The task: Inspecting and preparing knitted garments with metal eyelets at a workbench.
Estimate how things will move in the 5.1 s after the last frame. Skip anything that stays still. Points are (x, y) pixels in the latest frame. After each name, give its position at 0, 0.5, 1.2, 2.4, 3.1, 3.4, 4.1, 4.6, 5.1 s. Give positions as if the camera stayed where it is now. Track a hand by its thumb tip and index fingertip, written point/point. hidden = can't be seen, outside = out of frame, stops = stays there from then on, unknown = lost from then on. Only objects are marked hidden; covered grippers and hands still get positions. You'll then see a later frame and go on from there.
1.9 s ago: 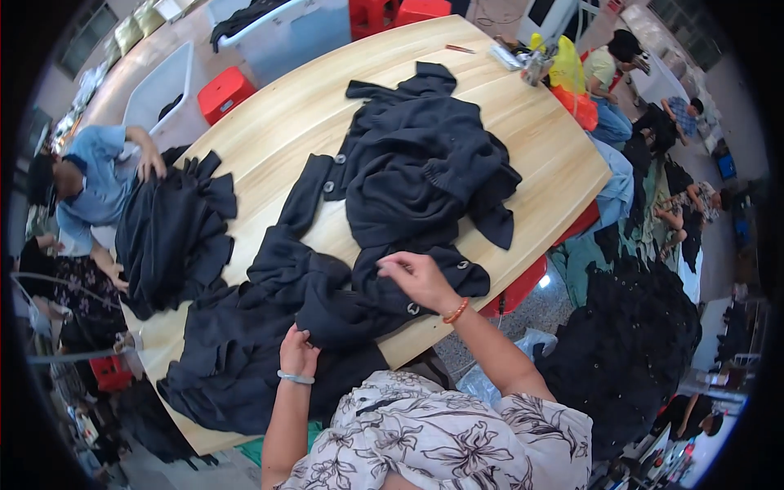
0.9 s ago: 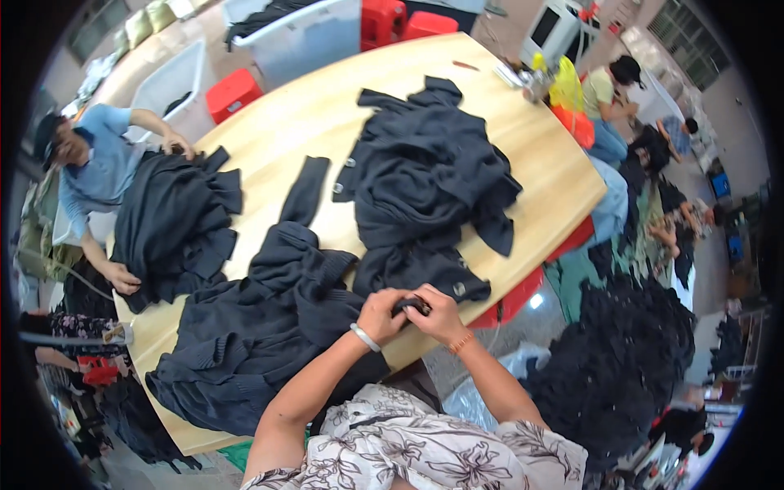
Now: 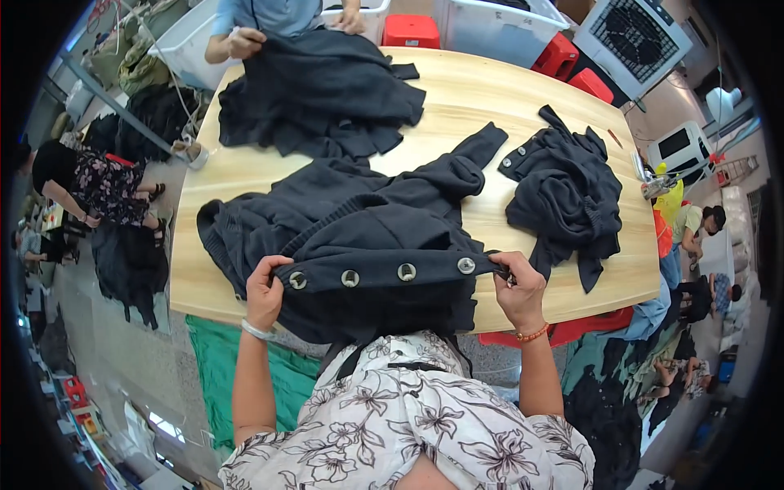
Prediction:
dark knitted cardigan with large buttons: (380, 269) (365, 274) (324, 262) (315, 212) (324, 216) (320, 218) (319, 224) (325, 230) (329, 232)
small thread snips: (502, 274) hidden hidden (319, 234) (286, 248) (283, 252) (268, 244) (270, 252) (271, 253)
left hand: (278, 275)/(289, 260) (291, 280)/(299, 258) (264, 242)/(271, 223) (258, 224)/(261, 212) (263, 241)/(261, 225) (263, 239)/(260, 226) (248, 244)/(260, 233) (253, 250)/(262, 242) (253, 249)/(263, 242)
right hand: (500, 269)/(498, 256) (518, 267)/(517, 253) (404, 286)/(411, 261) (296, 224)/(297, 218) (272, 237)/(276, 231) (265, 249)/(275, 231) (266, 258)/(282, 252) (267, 262)/(282, 263) (267, 265)/(282, 262)

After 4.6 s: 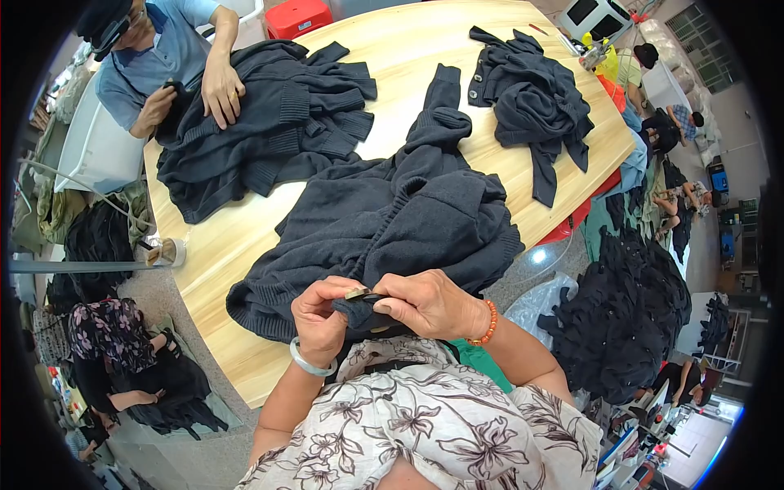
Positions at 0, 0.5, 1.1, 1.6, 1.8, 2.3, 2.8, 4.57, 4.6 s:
small thread snips: (372, 298) (373, 298) (396, 287) (413, 312) (420, 276) (400, 281) (417, 276) (413, 291) (414, 291)
left hand: (352, 308)/(350, 294) (352, 307)/(350, 292) (358, 309)/(348, 294) (344, 299)/(334, 283) (344, 296)/(335, 282) (358, 299)/(361, 297) (310, 288)/(311, 284) (375, 298)/(370, 296) (375, 299)/(370, 297)
right hand: (379, 309)/(389, 299) (380, 311)/(388, 298) (373, 301)/(370, 295) (387, 319)/(393, 315) (397, 279)/(397, 257) (382, 295)/(378, 287) (394, 276)/(391, 261) (391, 293)/(383, 275) (391, 292)/(383, 276)

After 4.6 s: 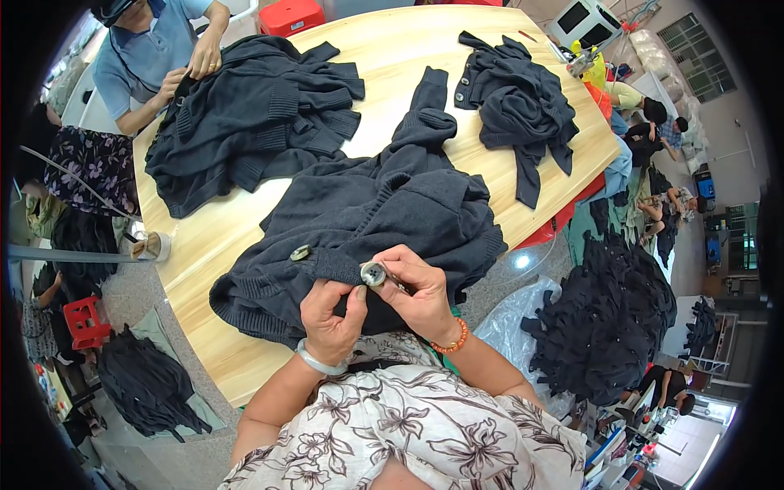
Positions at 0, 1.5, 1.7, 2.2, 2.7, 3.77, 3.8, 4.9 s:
small thread snips: (397, 282) (377, 299) (391, 294) (393, 286) (388, 282) (411, 303) (410, 300) (381, 275)
left hand: (359, 290)/(354, 288) (364, 287)/(359, 268) (363, 287)/(360, 273) (366, 288)/(365, 275) (370, 288)/(369, 275) (354, 281)/(353, 267) stops
right hand: (374, 283)/(367, 266) (377, 287)/(380, 275) (378, 299)/(384, 272) (394, 297)/(403, 277) (394, 292)/(403, 279) (388, 305)/(389, 298) (388, 304)/(390, 293) (366, 283)/(366, 265)

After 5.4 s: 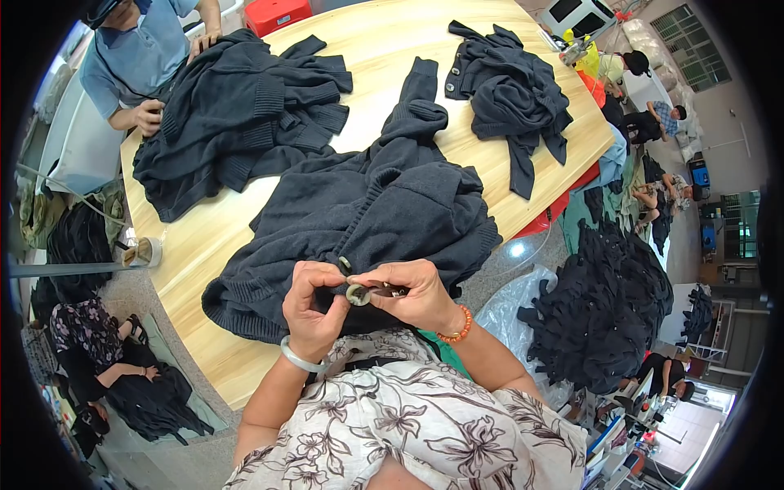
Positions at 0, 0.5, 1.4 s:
small thread snips: (387, 290) (388, 276) (386, 274)
left hand: (344, 295)/(338, 281) (347, 295)/(338, 260) (343, 282)/(340, 278)
right hand: (366, 295)/(353, 279) (367, 281)/(361, 271) (367, 275)/(360, 269)

